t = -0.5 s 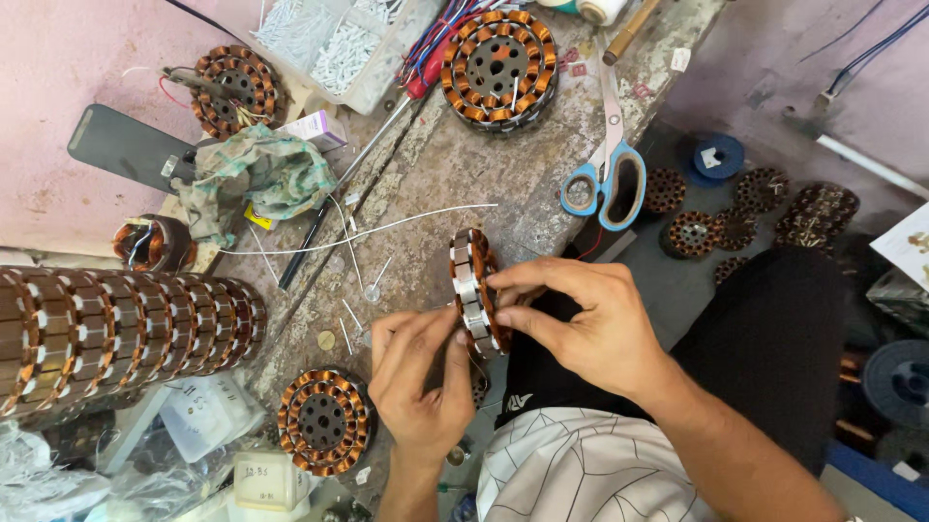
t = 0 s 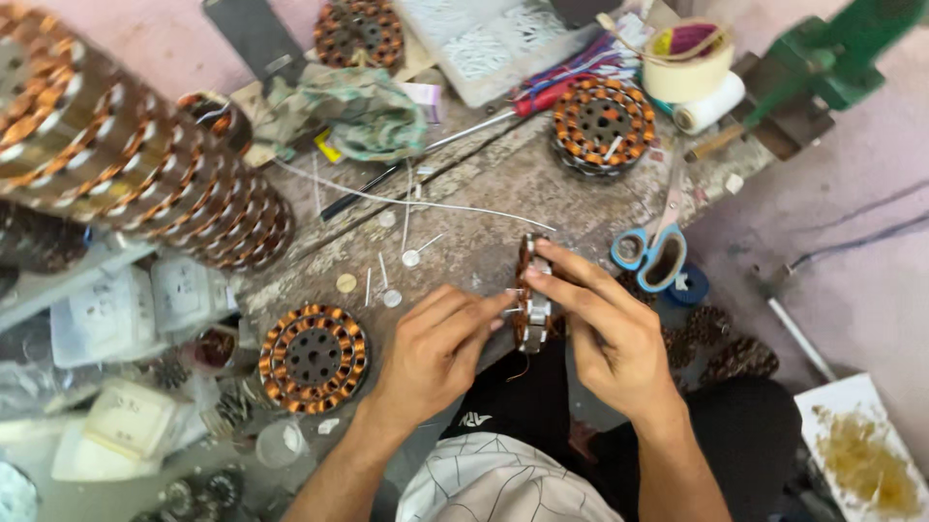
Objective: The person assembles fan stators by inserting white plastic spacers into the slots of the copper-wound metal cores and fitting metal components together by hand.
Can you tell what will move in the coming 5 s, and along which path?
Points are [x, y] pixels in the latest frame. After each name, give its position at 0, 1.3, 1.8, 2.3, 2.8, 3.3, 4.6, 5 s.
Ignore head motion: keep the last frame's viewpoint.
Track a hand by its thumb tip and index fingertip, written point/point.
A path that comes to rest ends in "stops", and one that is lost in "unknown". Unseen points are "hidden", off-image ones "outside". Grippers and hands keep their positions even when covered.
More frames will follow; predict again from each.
copper-wound stator with white spacers: [533, 294] [464, 300] [425, 292] [444, 259] [480, 277] [520, 321] [512, 361] [513, 379]
dark red plastic stool: hidden outside outside [477, 486] [527, 481] [577, 475] stops
left hand: [491, 322]/[508, 290] [477, 498]/[458, 508] outside [505, 467]/[430, 494] [477, 412]/[442, 392] [425, 481]/[421, 464] [472, 369]/[472, 358] [466, 381]/[469, 372]
right hand: [579, 308]/[536, 272] [480, 360]/[474, 243] [448, 347]/[437, 244] [459, 326]/[458, 210] [480, 338]/[498, 243] [486, 371]/[528, 277] [494, 411]/[555, 358] [489, 438]/[553, 391]

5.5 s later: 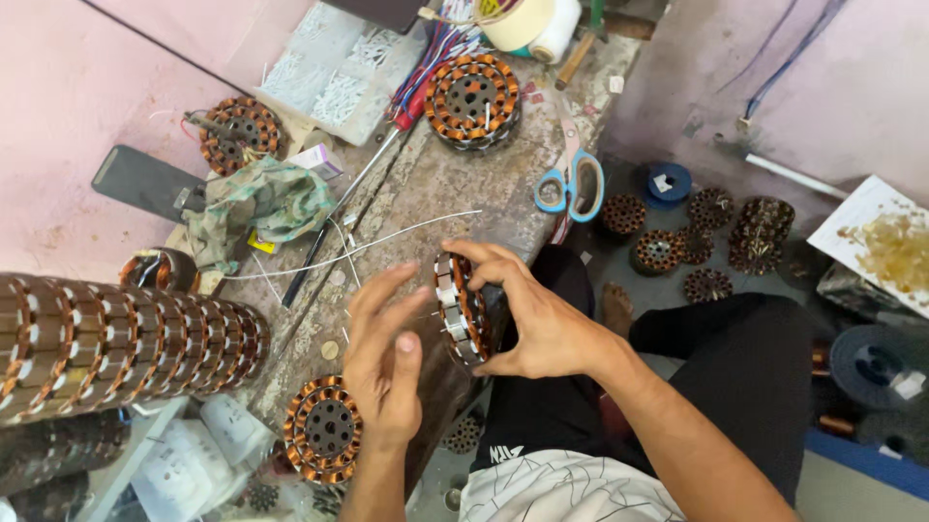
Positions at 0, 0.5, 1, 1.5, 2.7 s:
copper-wound stator with white spacers: [464, 309] [429, 280] [449, 288] [460, 289] [465, 289]
left hand: [410, 334]/[426, 298] [402, 305]/[436, 267] [450, 317]/[445, 266] [450, 319]/[451, 266] [447, 313]/[459, 272]
right hand: [475, 374]/[471, 284] [457, 336]/[458, 314] [455, 414]/[448, 393] [507, 351]/[512, 336] [502, 298]/[499, 255]

